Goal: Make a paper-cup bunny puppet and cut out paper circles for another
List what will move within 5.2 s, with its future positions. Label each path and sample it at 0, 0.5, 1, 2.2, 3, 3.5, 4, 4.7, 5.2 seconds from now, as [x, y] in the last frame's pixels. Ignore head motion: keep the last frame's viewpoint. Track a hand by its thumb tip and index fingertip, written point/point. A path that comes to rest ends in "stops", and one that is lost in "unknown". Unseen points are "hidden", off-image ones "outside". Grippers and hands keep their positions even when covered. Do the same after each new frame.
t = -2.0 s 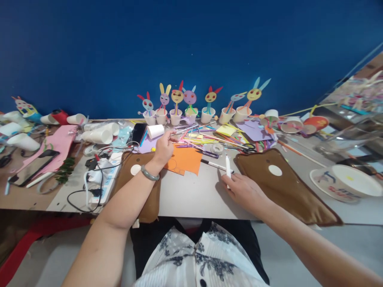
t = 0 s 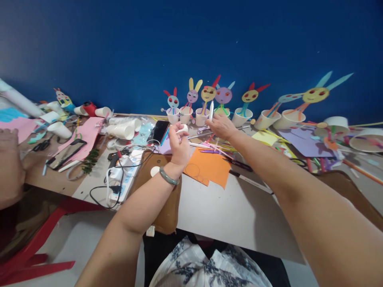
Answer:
white marker: [211, 112] [252, 97] [276, 122] [261, 159] [260, 158] [281, 159] [262, 146] [264, 171] [251, 179]
purple paper scrap with cutouts: hidden [216, 122] [247, 164] [265, 204] [250, 191] [249, 189] [249, 187] [247, 191] [247, 191]
clear tape roll: [251, 160] [251, 160] [251, 160] [251, 160] [251, 160] [251, 160] [245, 159] [244, 186] [238, 188]
white pen with black cap: [250, 181] [250, 181] [250, 181] [250, 181] [256, 183] [262, 188] [248, 174] stops
left hand: [184, 136]/[181, 124] [195, 130]/[191, 127] [231, 163]/[225, 156] [238, 211]/[232, 203] [226, 213]/[222, 202] [226, 209]/[222, 203] [220, 202]/[218, 198] [226, 200]/[232, 197] [229, 188]/[225, 186]
right hand: [210, 124]/[206, 125] [224, 114]/[227, 110] [240, 135]/[258, 131] [251, 176]/[253, 174] [253, 175]/[253, 171] [266, 177]/[267, 173] [253, 163]/[255, 160] [254, 191]/[255, 189] [244, 196]/[244, 197]

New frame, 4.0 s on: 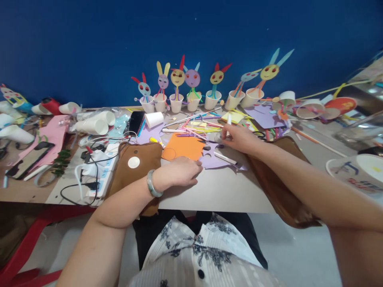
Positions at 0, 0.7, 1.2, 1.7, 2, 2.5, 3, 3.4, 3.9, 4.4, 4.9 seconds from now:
white marker: [229, 124] [229, 144] [220, 154] [233, 147] [232, 148] [228, 149] [262, 146] [240, 147] [231, 158] [224, 161] [225, 165]
clear tape roll: [216, 137] [213, 160] [210, 163] [211, 162] [211, 163] [209, 164] stops
left hand: [196, 178]/[194, 175] [200, 175]/[206, 172] [203, 165]/[200, 164] [212, 173]/[211, 158] [212, 172]/[210, 159] [209, 174]/[208, 160] [209, 172]/[207, 162] stops
right hand: [223, 140]/[225, 137] [222, 163]/[223, 161] [216, 169]/[216, 170] [225, 161]/[225, 161] [225, 162]/[224, 163] [225, 163]/[221, 163] [259, 151]/[261, 123] [225, 148]/[227, 141] [221, 160]/[221, 160] [216, 163]/[216, 164] [215, 164]/[215, 166]

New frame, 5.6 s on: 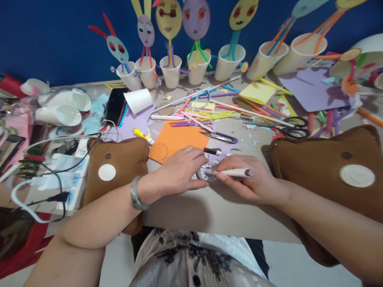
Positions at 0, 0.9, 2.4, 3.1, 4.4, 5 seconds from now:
white marker: [232, 172] [223, 166] [253, 158] [229, 184] [258, 152] [249, 140]
clear tape roll: [208, 172] [206, 172] [209, 173] [210, 171] [211, 173] [206, 149]
left hand: [211, 183]/[207, 167] [209, 181]/[204, 170] [208, 181]/[208, 166] [209, 181]/[206, 167] [209, 182]/[208, 165] [207, 160]/[201, 143]
right hand: [219, 175]/[219, 175] [210, 168]/[213, 171] [234, 157]/[226, 155] [213, 180]/[214, 180] [234, 150]/[232, 147] [230, 153]/[228, 147]

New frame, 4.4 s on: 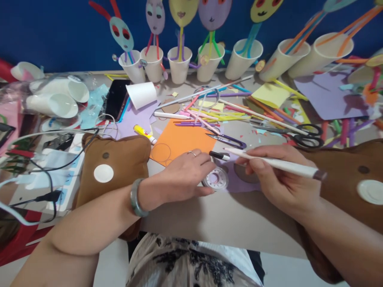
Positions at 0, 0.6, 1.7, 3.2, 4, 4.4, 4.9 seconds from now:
white marker: [276, 163] [263, 147] [248, 160] [249, 158] [320, 183] [293, 186] [275, 198]
clear tape roll: [215, 179] [215, 154] [224, 180] [229, 178] stops
left hand: [213, 188]/[213, 170] [215, 166]/[209, 147] [224, 193]/[226, 169] [217, 189]/[225, 169] [225, 189]/[226, 172] [232, 193]/[239, 161] [229, 190]/[240, 164]
right hand: [248, 158]/[246, 155] [239, 159]/[239, 153] [228, 176]/[232, 167] [232, 173]/[233, 165] [278, 176]/[280, 179] [265, 181]/[270, 186] [252, 192]/[257, 197]

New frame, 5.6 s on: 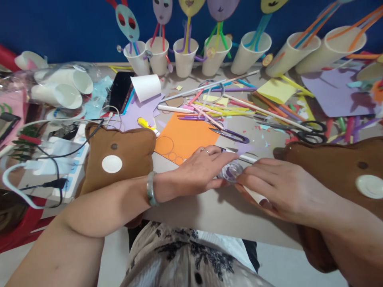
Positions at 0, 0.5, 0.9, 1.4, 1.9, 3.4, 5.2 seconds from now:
white marker: [254, 195] [246, 187] [246, 171] [248, 160] [253, 161] hidden hidden
purple paper scrap with cutouts: [241, 153] [241, 153] [241, 153] [241, 153] [241, 153] hidden [241, 172]
left hand: [231, 181]/[241, 160] [228, 180]/[239, 160] [226, 178]/[236, 155] stops
right hand: [248, 183]/[243, 190] [235, 175]/[239, 185] [229, 170]/[237, 170] [228, 162]/[237, 169] [233, 165]/[242, 172] unknown

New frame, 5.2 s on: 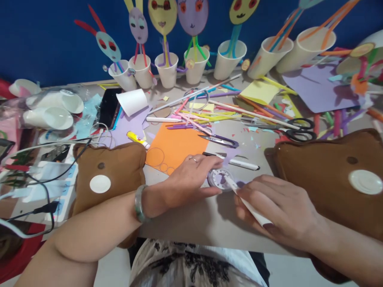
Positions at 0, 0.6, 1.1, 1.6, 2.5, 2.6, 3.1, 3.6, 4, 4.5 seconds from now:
white marker: hidden [247, 199] [254, 189] [250, 174] [315, 160] [315, 157] [272, 149] [260, 149] [280, 122] [285, 146]
clear tape roll: [220, 179] [220, 180] [220, 178] [221, 178] [218, 162] [209, 150] [215, 160] [220, 165] [241, 130] [233, 131]
left hand: [220, 191]/[224, 163] [225, 192]/[225, 166] [220, 189]/[224, 166] [222, 190]/[222, 165] [217, 167]/[203, 143] [209, 154]/[195, 136] [218, 173]/[209, 148] [215, 178]/[219, 154] [199, 161]/[209, 145] [193, 158]/[203, 142]

